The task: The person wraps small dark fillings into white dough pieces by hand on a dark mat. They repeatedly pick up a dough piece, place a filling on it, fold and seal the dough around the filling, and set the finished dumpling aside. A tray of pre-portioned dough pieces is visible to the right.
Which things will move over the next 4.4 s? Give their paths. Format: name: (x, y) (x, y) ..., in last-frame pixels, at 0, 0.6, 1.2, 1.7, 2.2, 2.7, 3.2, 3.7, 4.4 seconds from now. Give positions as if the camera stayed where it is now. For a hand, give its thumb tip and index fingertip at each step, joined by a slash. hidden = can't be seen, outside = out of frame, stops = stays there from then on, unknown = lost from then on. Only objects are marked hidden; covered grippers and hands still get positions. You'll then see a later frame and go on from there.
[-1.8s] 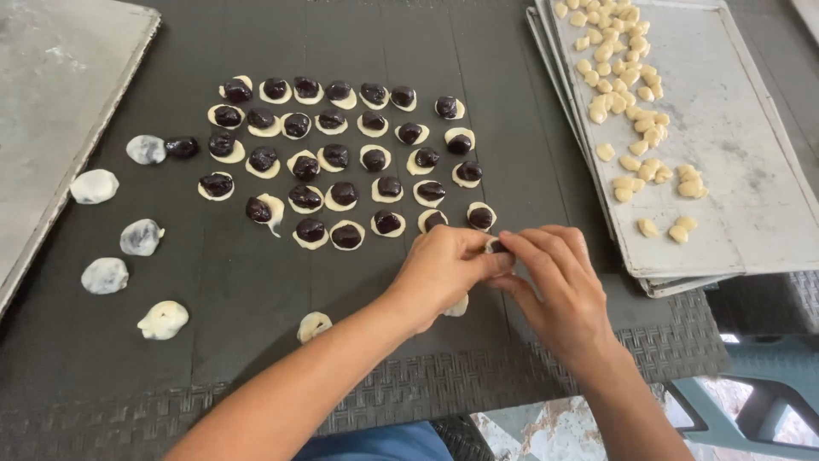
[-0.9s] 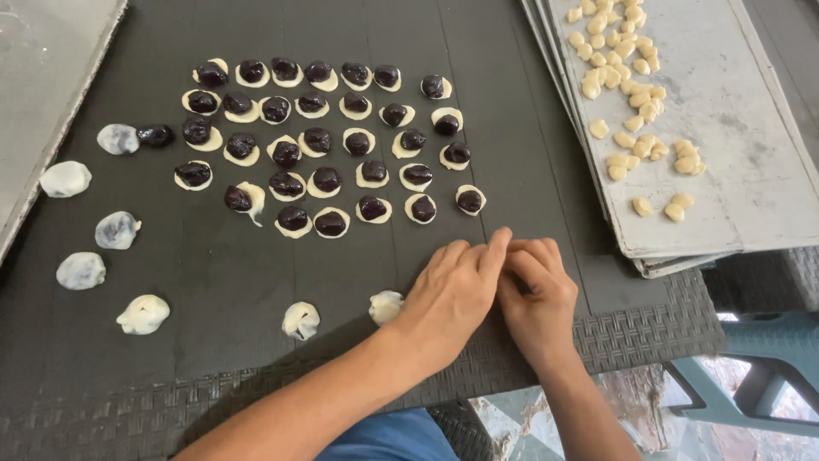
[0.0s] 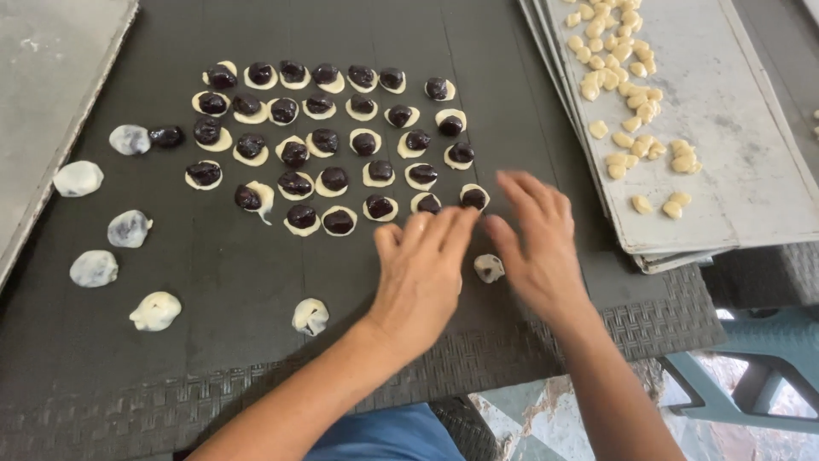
white dough piece with dark filling: (473, 197) (482, 194) (483, 198) (505, 192) (499, 222) (487, 219) (489, 225) hidden hidden
left hand: (451, 250)/(472, 212) (473, 203)/(471, 195) (469, 194)/(482, 182) (509, 175)/(511, 182) (495, 225)/(495, 223) (460, 221)/(469, 209) (476, 224)/(483, 221) (429, 213)/(421, 201) (419, 203)/(418, 201)
right hand: (489, 220)/(499, 175) (479, 195)/(478, 185) (478, 208)/(482, 202) (505, 186)/(501, 178) (494, 233)/(503, 223) (494, 234)/(497, 213) (482, 233)/(492, 229) (447, 194)/(445, 190) (426, 227)/(432, 212)

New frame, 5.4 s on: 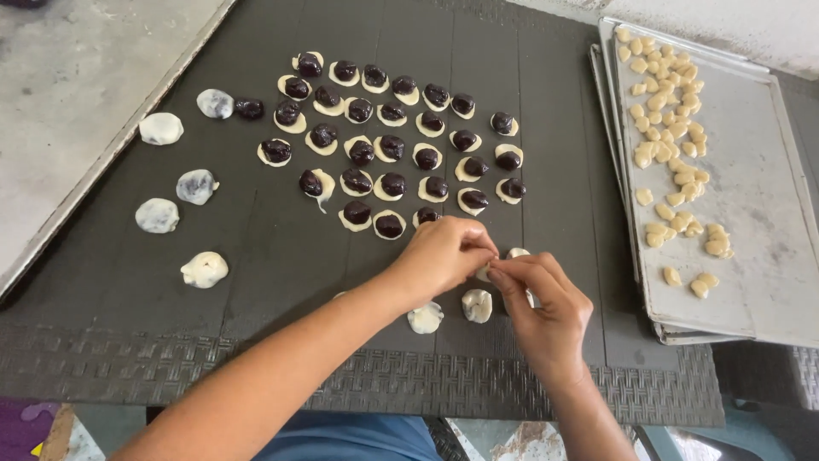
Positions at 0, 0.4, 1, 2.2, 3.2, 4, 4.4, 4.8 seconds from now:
white dough piece with dark filling: (426, 216) (426, 216) (426, 216) (429, 231) (446, 252) (431, 252) (422, 255) (436, 255)
left hand: (495, 254)/(499, 255) (468, 260)/(478, 249) (469, 262)/(474, 257) (423, 239)/(424, 220) (451, 239)/(453, 247) (422, 253)/(422, 241) (412, 265)/(416, 238) (428, 265)/(424, 264)
right hand: (493, 268)/(495, 267) (477, 255)/(479, 254) (476, 265)/(480, 257) (426, 245)/(431, 223) (451, 253)/(450, 249) (426, 266)/(441, 260) (423, 268)/(429, 264) (434, 259)/(433, 257)

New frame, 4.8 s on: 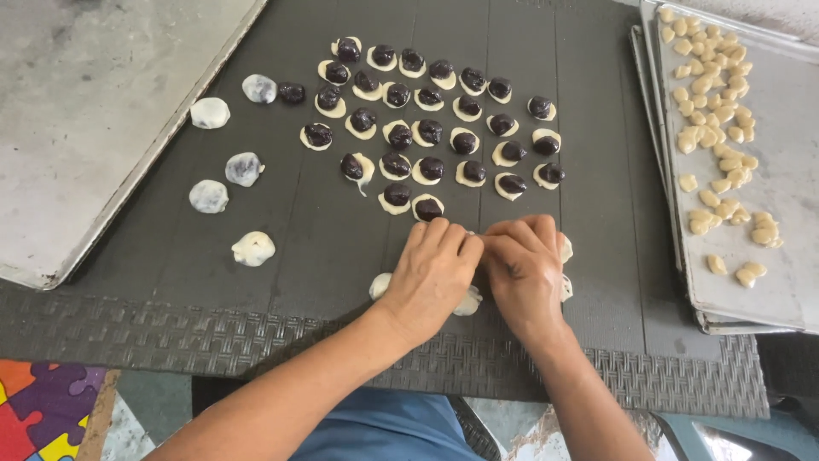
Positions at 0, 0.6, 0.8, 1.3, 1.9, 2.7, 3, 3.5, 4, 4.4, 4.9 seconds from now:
white dough piece with dark filling: (480, 243) (471, 246) (462, 246) (462, 246) (462, 246) (462, 246) hidden hidden hidden hidden hidden
white dough piece with dark filling: (427, 207) (427, 207) (427, 207) (427, 207) (429, 216) (447, 210) (439, 230) (433, 237) (427, 243) (423, 243) (419, 243)
left hand: (470, 253)/(467, 252) (455, 255)/(469, 234) (414, 211)/(428, 172) (473, 259)/(475, 236) (434, 220)/(431, 191) (465, 215)/(455, 213) (440, 216)/(443, 212) (422, 252)/(437, 203) (413, 252)/(426, 232) (356, 200)/(372, 171) (393, 217)/(397, 204)
right hand: (477, 247)/(476, 245) (478, 245)/(481, 240) (450, 176)/(449, 136) (503, 180)/(519, 137) (430, 205)/(430, 201) (451, 217)/(450, 200) (442, 240)/(447, 217) (423, 243)/(429, 245) (423, 245)/(427, 234) (366, 199)/(375, 129) (399, 197)/(400, 192)

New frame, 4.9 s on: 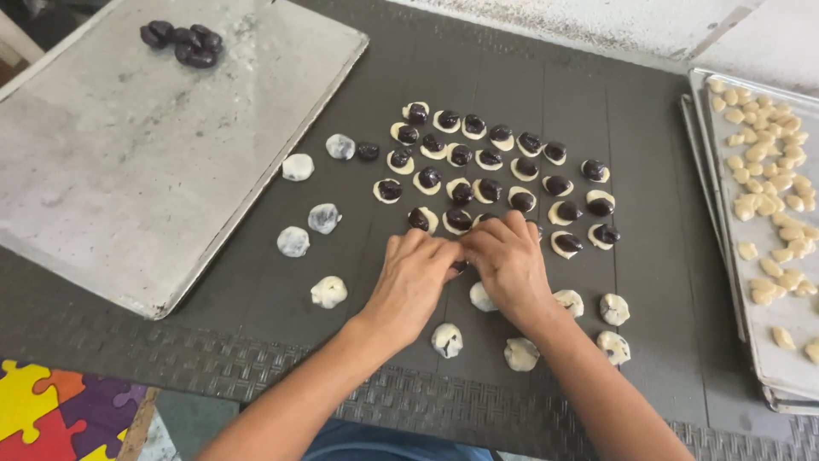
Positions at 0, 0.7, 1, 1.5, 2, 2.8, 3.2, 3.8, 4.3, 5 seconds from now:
white dough piece with dark filling: (458, 262) (447, 264) (460, 273) (441, 283) (433, 289) stops
white dough piece with dark filling: (422, 219) (422, 219) (422, 219) (422, 219) (422, 219) (422, 219) (427, 228) (425, 231) (413, 236) (411, 268)
left hand: (458, 273)/(462, 261) (452, 273)/(450, 271) (461, 261)/(467, 274) (430, 283)/(441, 249) (428, 300)/(424, 273) (378, 249)/(389, 216) (430, 240)/(432, 215) (417, 237)/(412, 232) (430, 247)/(420, 254) (417, 253)/(418, 260)
right hand: (460, 252)/(460, 247) (446, 288)/(453, 253) (456, 274)/(460, 265) (433, 297)/(442, 272) (440, 297)/(446, 288) (415, 217)/(415, 169) (427, 213)/(430, 214) (419, 248)/(425, 212) (408, 274)/(417, 228) (415, 271)/(412, 262)

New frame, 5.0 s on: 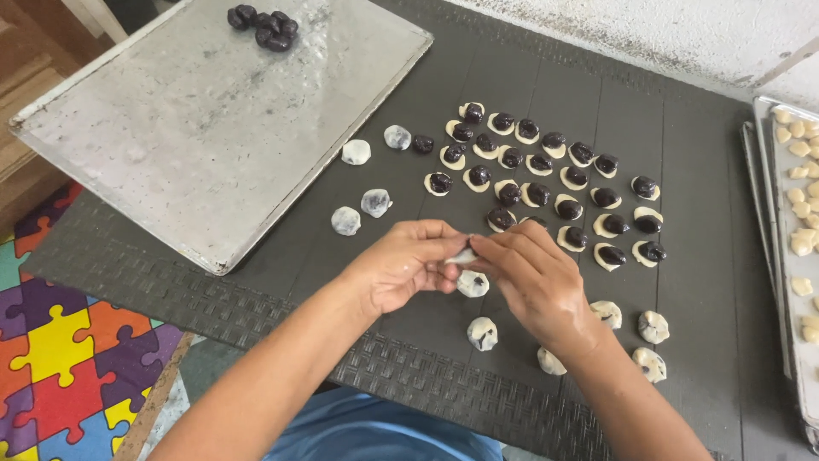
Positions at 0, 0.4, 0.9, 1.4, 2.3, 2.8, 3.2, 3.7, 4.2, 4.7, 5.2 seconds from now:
white dough piece with dark filling: (463, 254) (456, 249) (449, 245) stops
white dough piece with dark filling: (438, 183) (438, 183) (438, 183) (438, 183) (445, 182) (435, 190) (435, 190) (447, 196) (440, 207) stops
left hand: (468, 242)/(467, 249) (440, 250)/(450, 207) (442, 253)/(439, 247) (439, 256)/(435, 247) (441, 189)/(442, 169) (439, 187)/(432, 182) (430, 197)/(436, 188) (452, 180)/(456, 177) (441, 202)/(442, 173) (431, 210)/(430, 201) (421, 205)/(420, 196)
right hand: (471, 255)/(470, 246) (447, 251)/(456, 243) (448, 259)/(458, 246) (462, 258)/(460, 247) (461, 169)/(457, 163) (442, 189)/(438, 187) (436, 195)/(440, 181) (450, 189)/(451, 182) (431, 219)/(444, 198) (434, 206)/(439, 197) (440, 215)/(450, 213)

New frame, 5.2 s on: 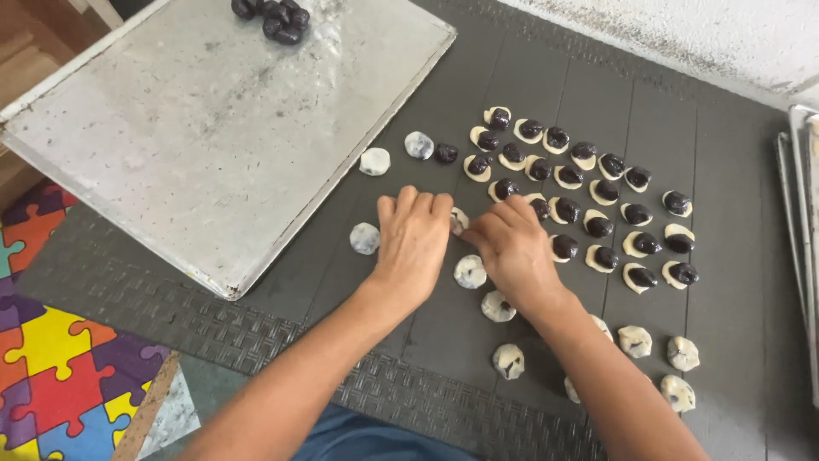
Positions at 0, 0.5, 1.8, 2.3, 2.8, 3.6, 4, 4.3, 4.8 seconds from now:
white dough piece with dark filling: hidden hidden (537, 246) (553, 248) (564, 258) (529, 274) (530, 275) (526, 275) (523, 276)
left hand: (444, 221)/(443, 212) (415, 215)/(424, 187) (533, 251)/(523, 240) (556, 247)/(550, 241) (549, 244)/(544, 238) (516, 276)/(516, 243) (521, 281)/(519, 274) (511, 279)/(505, 268) (485, 245)/(490, 222)
right hand: (464, 232)/(475, 229) (431, 170)/(439, 134) (537, 257)/(538, 228) (537, 272)/(568, 227) (570, 279)/(589, 244) (530, 284)/(545, 264) (517, 281)/(533, 272) (541, 274)/(541, 265) (493, 222)/(506, 168)

